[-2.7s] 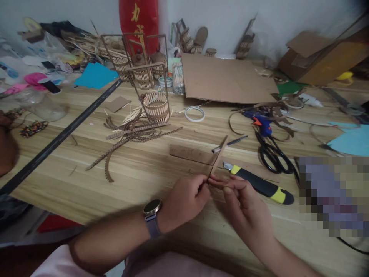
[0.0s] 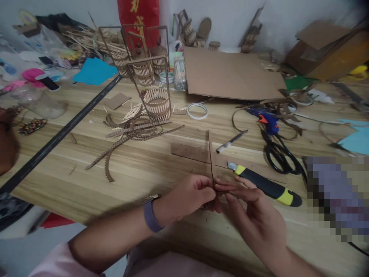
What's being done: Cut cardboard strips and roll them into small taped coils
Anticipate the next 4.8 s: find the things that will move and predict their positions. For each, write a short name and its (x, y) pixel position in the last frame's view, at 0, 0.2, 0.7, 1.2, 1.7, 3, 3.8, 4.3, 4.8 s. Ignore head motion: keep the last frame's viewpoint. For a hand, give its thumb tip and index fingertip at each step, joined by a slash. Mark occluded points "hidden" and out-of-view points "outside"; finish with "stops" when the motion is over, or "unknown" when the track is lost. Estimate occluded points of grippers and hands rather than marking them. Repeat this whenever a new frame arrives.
thin brown cardboard strip: (212, 171) (212, 171) (216, 171) (218, 170) (218, 172) (219, 175) (214, 175) stops
left hand: (216, 196)/(220, 204) (215, 198)/(219, 204) (221, 196)/(221, 200) (212, 191)/(214, 203) (218, 189)/(222, 197) (212, 192)/(218, 202) (216, 190)/(220, 195) (212, 190)/(217, 201) (215, 189)/(222, 195)
right hand: (226, 196)/(226, 194) (228, 196)/(226, 195) (228, 197)/(228, 195) (223, 198)/(220, 197) (228, 195)/(226, 192) (229, 195)/(219, 197) (227, 194)/(218, 196) (223, 195)/(216, 199) (232, 190)/(234, 194)

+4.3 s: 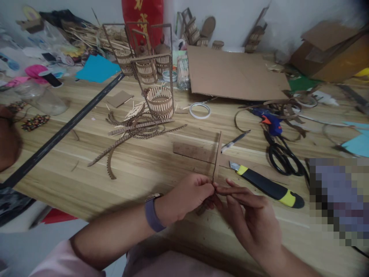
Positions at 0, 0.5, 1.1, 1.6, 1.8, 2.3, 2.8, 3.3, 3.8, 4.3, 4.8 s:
thin brown cardboard strip: (214, 175) (215, 175) (218, 175) (223, 173) (220, 175) (218, 176) (217, 178) (217, 177) (221, 178) (217, 176) (216, 178)
left hand: (214, 190)/(219, 200) (217, 188)/(224, 195) (215, 190)/(220, 200) (218, 187)/(218, 200) (216, 187)/(220, 196) (215, 190)/(216, 199) (214, 189)/(215, 200) (216, 189)/(217, 201) (219, 190)/(220, 201) (216, 188)/(220, 197) (218, 189)/(224, 194)
right hand: (226, 195)/(218, 198) (234, 190)/(236, 194) (235, 191)/(238, 194) (222, 195)/(222, 193) (225, 197)/(222, 196) (226, 196)/(223, 196) (229, 195)/(230, 197) (229, 195)/(225, 199) (227, 194)/(224, 191) (224, 195)/(219, 192) (228, 194)/(222, 190)

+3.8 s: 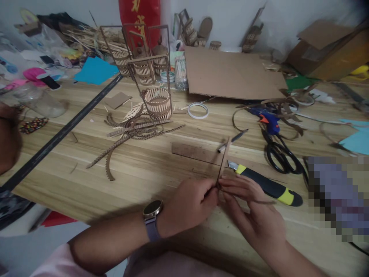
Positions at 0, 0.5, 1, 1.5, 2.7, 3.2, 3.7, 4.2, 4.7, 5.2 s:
left hand: (218, 190)/(219, 201) (215, 188)/(219, 197) (217, 188)/(223, 193) (211, 190)/(222, 194) (212, 190)/(218, 201) (217, 187)/(226, 195) (214, 190)/(222, 195) (213, 191)/(220, 198) (213, 196)/(218, 203) (219, 186)/(217, 202)
right hand: (225, 194)/(223, 191) (223, 195)/(218, 191) (226, 194)/(220, 190) (229, 193)/(222, 189) (232, 190)/(223, 188) (233, 190)/(225, 189) (230, 192)/(223, 190) (231, 191)/(224, 188) (236, 183)/(228, 185) (225, 190)/(222, 184)

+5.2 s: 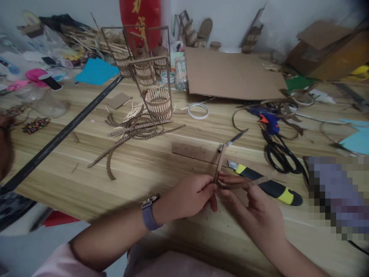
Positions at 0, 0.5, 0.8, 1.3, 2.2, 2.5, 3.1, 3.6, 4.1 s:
thin brown cardboard strip: (217, 178) (213, 177) (214, 177) (214, 178) (215, 181) (216, 184) (218, 186) (220, 189) (221, 191)
left hand: (218, 185)/(217, 201) (213, 185)/(219, 195) (213, 187)/(217, 196) (216, 184)/(221, 191) (214, 184)/(220, 191) (208, 186)/(213, 195) (210, 187)/(215, 196) (209, 188)/(215, 196) (212, 183)/(220, 189)
right hand: (224, 189)/(222, 183) (222, 193)/(214, 189) (222, 192)/(216, 189) (226, 191)/(219, 183) (225, 193)/(218, 180) (224, 195)/(216, 183) (226, 195)/(217, 184) (232, 194)/(221, 185) (218, 194)/(215, 191)

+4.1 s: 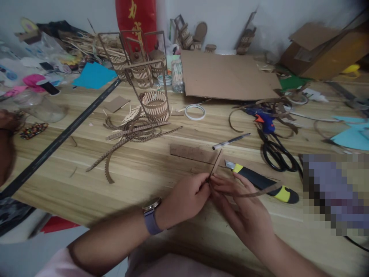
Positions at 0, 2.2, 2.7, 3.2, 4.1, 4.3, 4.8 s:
thin brown cardboard strip: (219, 191) (218, 192) (215, 193) (209, 177) (220, 189) (220, 189) (225, 190)
left hand: (210, 184)/(218, 190) (205, 186)/(212, 190) (207, 186)/(212, 191) (202, 176)/(209, 181) (206, 185)/(213, 186) (206, 185)/(215, 185) (211, 185)/(219, 179)

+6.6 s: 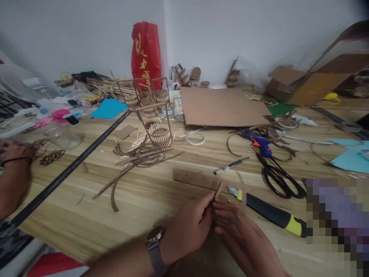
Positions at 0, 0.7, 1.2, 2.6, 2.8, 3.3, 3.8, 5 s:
thin brown cardboard strip: (234, 221) (237, 222) (240, 217) (240, 222) (240, 222) (239, 223) (241, 227) (248, 223)
left hand: (212, 210)/(219, 195) (211, 213)/(225, 200) (217, 209)/(224, 199) (214, 213)/(221, 197) (211, 214)/(221, 199) (212, 212)/(222, 196) (212, 218)/(227, 202) (213, 218)/(222, 199)
right hand: (219, 224)/(216, 216) (223, 221)/(215, 219) (227, 219)/(220, 214) (223, 223)/(217, 216) (224, 226)/(217, 219) (218, 229)/(212, 218) (220, 233)/(212, 222) (227, 223)/(221, 216)

